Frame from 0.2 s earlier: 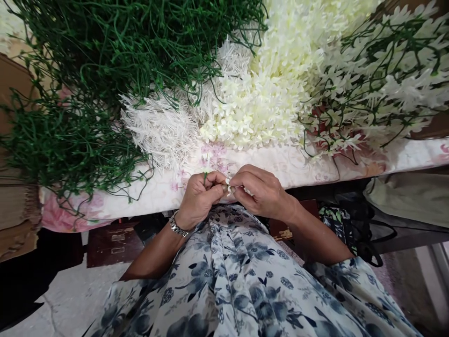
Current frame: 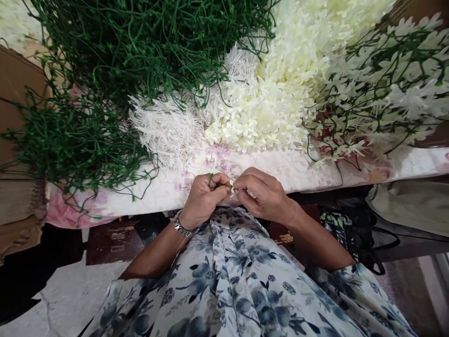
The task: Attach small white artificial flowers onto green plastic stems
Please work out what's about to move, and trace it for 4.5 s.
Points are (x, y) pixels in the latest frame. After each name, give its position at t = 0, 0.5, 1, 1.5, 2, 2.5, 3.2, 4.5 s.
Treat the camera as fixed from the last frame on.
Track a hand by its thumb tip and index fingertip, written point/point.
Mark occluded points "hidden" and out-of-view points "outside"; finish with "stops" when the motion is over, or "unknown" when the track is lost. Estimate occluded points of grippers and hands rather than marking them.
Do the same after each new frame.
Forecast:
green plastic stem with white blossoms: (222, 183) (227, 179) (228, 173) (235, 177) (220, 171) (240, 175) hidden hidden
left hand: (232, 191)/(229, 193) (233, 186)/(232, 178) (228, 177)/(229, 176) (231, 182)/(234, 179) (217, 168)/(219, 166) (239, 169)/(236, 166) (247, 169)/(244, 153) (206, 167)/(216, 154)
right hand: (241, 190)/(236, 193) (248, 184)/(244, 188) (261, 178)/(251, 170) (250, 177)/(243, 178) (261, 186)/(254, 174) (260, 183)/(247, 175) (371, 132)/(372, 123) (243, 132)/(235, 122)

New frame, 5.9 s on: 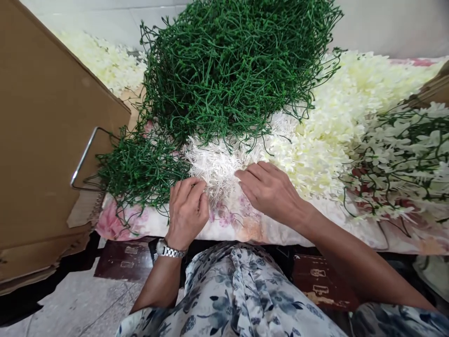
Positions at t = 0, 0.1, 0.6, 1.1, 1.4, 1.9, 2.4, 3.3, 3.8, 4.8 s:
small white artificial flower: hidden hidden hidden hidden (262, 203) (263, 208) (264, 215) (271, 225) hidden hidden
left hand: (203, 194)/(208, 185) (204, 193)/(208, 185) (227, 197)/(232, 185) (240, 210)/(243, 217) (243, 208)/(242, 211) (261, 205)/(261, 210) (266, 216)/(263, 212) (267, 227)/(271, 229) (248, 213)/(253, 206) (248, 207)/(243, 211)
right hand: (248, 179)/(239, 179) (243, 172)/(236, 172) (245, 188)/(244, 188) (269, 211)/(264, 210) (289, 219)/(292, 225) (287, 216)/(281, 218) (288, 228)/(280, 225) (279, 227)/(273, 227) (309, 224)/(309, 224) (274, 226)/(268, 220)

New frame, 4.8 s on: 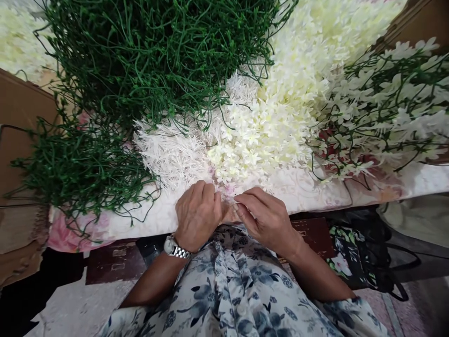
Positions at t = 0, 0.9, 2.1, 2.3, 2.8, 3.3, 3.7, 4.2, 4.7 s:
green plastic stem: hidden hidden hidden hidden hidden hidden hidden (140, 191) (216, 190)
small white artificial flower: hidden hidden (227, 190) (225, 192) (230, 200) (232, 211) (231, 207) (229, 206) (240, 204)
left hand: (215, 192)/(211, 197) (212, 198)/(213, 203) (221, 194)/(221, 199) (221, 195)/(221, 201) (223, 204)/(227, 200) (230, 209)/(234, 210) (158, 190)/(161, 189) (139, 187)/(139, 190) (206, 210)/(215, 206)
right hand: (240, 207)/(235, 202) (235, 208)/(227, 202) (241, 194)/(233, 194) (239, 196)/(232, 197) (238, 203)/(232, 203) (239, 209)/(234, 201) (237, 205)/(231, 203) (238, 205)/(231, 203) (247, 205)/(242, 202)

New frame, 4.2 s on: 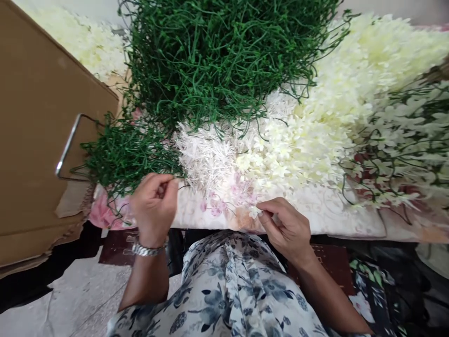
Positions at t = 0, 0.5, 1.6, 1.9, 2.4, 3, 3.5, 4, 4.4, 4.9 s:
green plastic stem: (177, 183) (242, 194) (244, 201) (252, 215) (254, 220) (255, 220) (253, 212) (252, 212) (253, 215) (254, 215)
small white artificial flower: (255, 212) (266, 212) (267, 218) (266, 221) (262, 225) (259, 224) (259, 212) stops
small white artificial flower: hidden hidden (291, 225) (293, 227) hidden hidden (279, 221) (279, 225) stops
left hand: (177, 180)/(176, 182) (230, 211)/(240, 210) (237, 208)/(243, 213) (243, 218)/(250, 219) (249, 222)/(254, 225) (250, 221)/(258, 225) (251, 215)/(253, 219) (250, 214)/(252, 217) (251, 216)/(252, 222) (250, 216)/(255, 224)
right hand: (263, 213)/(258, 209) (272, 214)/(270, 210) (275, 218)/(270, 214) (273, 221)/(265, 218) (269, 225)/(262, 223) (266, 225)/(261, 224) (264, 217)/(261, 209) (264, 217)/(260, 217) (267, 219)/(261, 219) (267, 220)/(261, 221)

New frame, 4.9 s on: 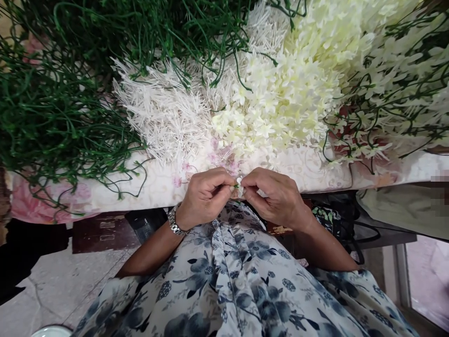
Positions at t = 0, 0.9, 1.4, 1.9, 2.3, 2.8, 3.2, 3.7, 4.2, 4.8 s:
green plastic stem: (234, 184) (233, 183) (233, 185) (233, 184) (231, 183) (223, 183) (231, 186) (230, 183) (232, 184) (231, 181)
small white artificial flower: (261, 193) (261, 187) (262, 192) (271, 191) (279, 191) (290, 190) hidden hidden hidden hidden
left hand: (230, 186)/(236, 194) (232, 185)/(234, 191) (233, 186)/(233, 190) (233, 187)/(234, 192) (231, 186)/(234, 192) (229, 187)/(229, 184) (235, 188)/(236, 188) (234, 187)/(235, 188) (237, 188)/(234, 194) (234, 186)/(232, 191)
right hand: (249, 188)/(242, 190) (246, 184)/(241, 184) (248, 186)/(242, 190) (247, 187)/(240, 189) (245, 186)/(237, 187) (263, 190)/(259, 180) (248, 191)/(241, 187) (252, 190)/(244, 189) (246, 191)/(243, 195) (248, 185)/(241, 187)

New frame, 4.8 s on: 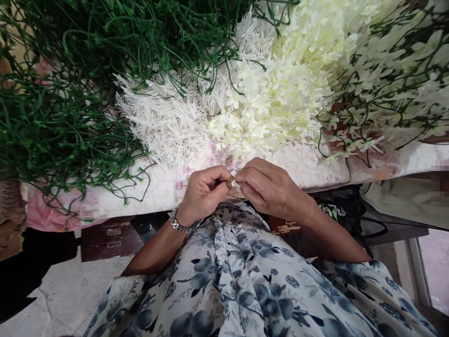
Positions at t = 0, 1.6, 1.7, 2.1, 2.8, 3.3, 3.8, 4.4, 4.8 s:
green plastic stem: (229, 182) hidden (239, 169) (239, 171) (260, 163) (270, 166) (251, 179) (245, 179) (242, 181)
small white artificial flower: (234, 180) hidden (232, 171) (246, 167) (254, 169) (261, 171) (236, 190) (228, 183) (218, 182)
small white artificial flower: hidden hidden hidden hidden (270, 159) (277, 163) (259, 175) (262, 177) (255, 183)
right hand: (246, 185)/(239, 187) (279, 165)/(272, 169) (279, 166)/(271, 170) (277, 170)/(269, 170) (283, 169)/(272, 170) (286, 171)/(280, 169) (264, 181)/(263, 179) (266, 177)/(265, 179) (262, 185)/(260, 186)

